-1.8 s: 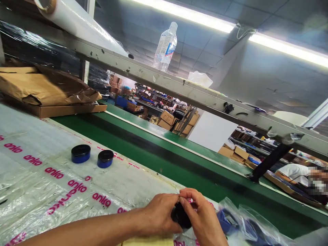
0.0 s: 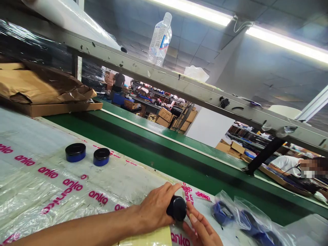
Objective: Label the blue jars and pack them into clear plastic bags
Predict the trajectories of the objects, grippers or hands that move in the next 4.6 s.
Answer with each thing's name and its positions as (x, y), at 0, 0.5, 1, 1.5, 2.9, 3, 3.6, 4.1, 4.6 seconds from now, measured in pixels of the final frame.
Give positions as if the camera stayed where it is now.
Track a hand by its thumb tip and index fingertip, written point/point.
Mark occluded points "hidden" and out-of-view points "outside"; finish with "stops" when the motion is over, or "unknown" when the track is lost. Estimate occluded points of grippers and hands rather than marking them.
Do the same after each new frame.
blue jar with black lid: (177, 208) (173, 206) (171, 203) (169, 198) stops
left hand: (171, 219)/(182, 186) (171, 220)/(180, 185) (166, 211)/(177, 184) (165, 212)/(174, 180) (170, 215)/(175, 179) stops
right hand: (192, 212)/(188, 208) (195, 205)/(188, 202) (191, 206)/(184, 205) (184, 208)/(177, 205) (181, 209)/(173, 205) (181, 209)/(173, 205) (181, 211)/(173, 204) (180, 211)/(172, 204) (178, 211)/(172, 204)

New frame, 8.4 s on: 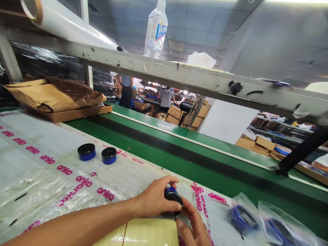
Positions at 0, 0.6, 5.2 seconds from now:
blue jar with black lid: (173, 199) (173, 196) (199, 212)
left hand: (179, 210)/(178, 182) (164, 164)/(170, 169) (205, 207)/(211, 200)
right hand: (180, 214)/(181, 200) (173, 201)/(184, 186) unknown

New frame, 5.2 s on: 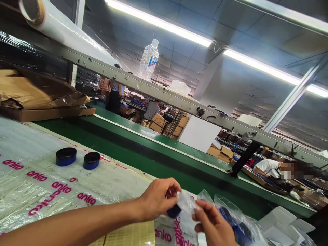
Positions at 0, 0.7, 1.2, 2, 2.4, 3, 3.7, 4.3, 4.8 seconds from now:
blue jar with black lid: (174, 209) (174, 209) (174, 209) (174, 207) (176, 200) (180, 200) (183, 196) (176, 201) (179, 193)
small clear plastic bag: (187, 204) (175, 193) (178, 198) (179, 200) (178, 195) (182, 199) (182, 191) (178, 196) (178, 191)
left hand: (177, 200)/(181, 194) (164, 193)/(172, 185) (161, 201)/(167, 202) (163, 204)/(165, 208) (163, 199)/(168, 199) (172, 190)/(175, 188) (173, 211)/(176, 210) (164, 222)/(169, 223) (163, 184)/(162, 185)

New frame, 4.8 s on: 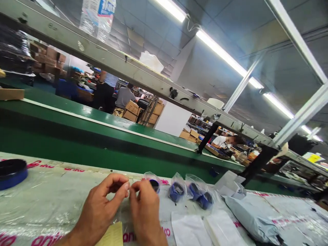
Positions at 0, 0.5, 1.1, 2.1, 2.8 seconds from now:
blue jar with black lid: (153, 186) (153, 186) (148, 181) (157, 192) (165, 193)
small clear plastic bag: (152, 182) (152, 182) (148, 180) (157, 191) (167, 190)
left hand: (130, 186)/(130, 187) (136, 198)/(133, 197) (136, 217)/(139, 226) (134, 218)/(139, 228) (133, 222)/(138, 226)
right hand: (136, 189)/(132, 191) (123, 207)/(119, 204) (143, 185)/(145, 173) (161, 174)/(160, 175) (175, 176)/(174, 182)

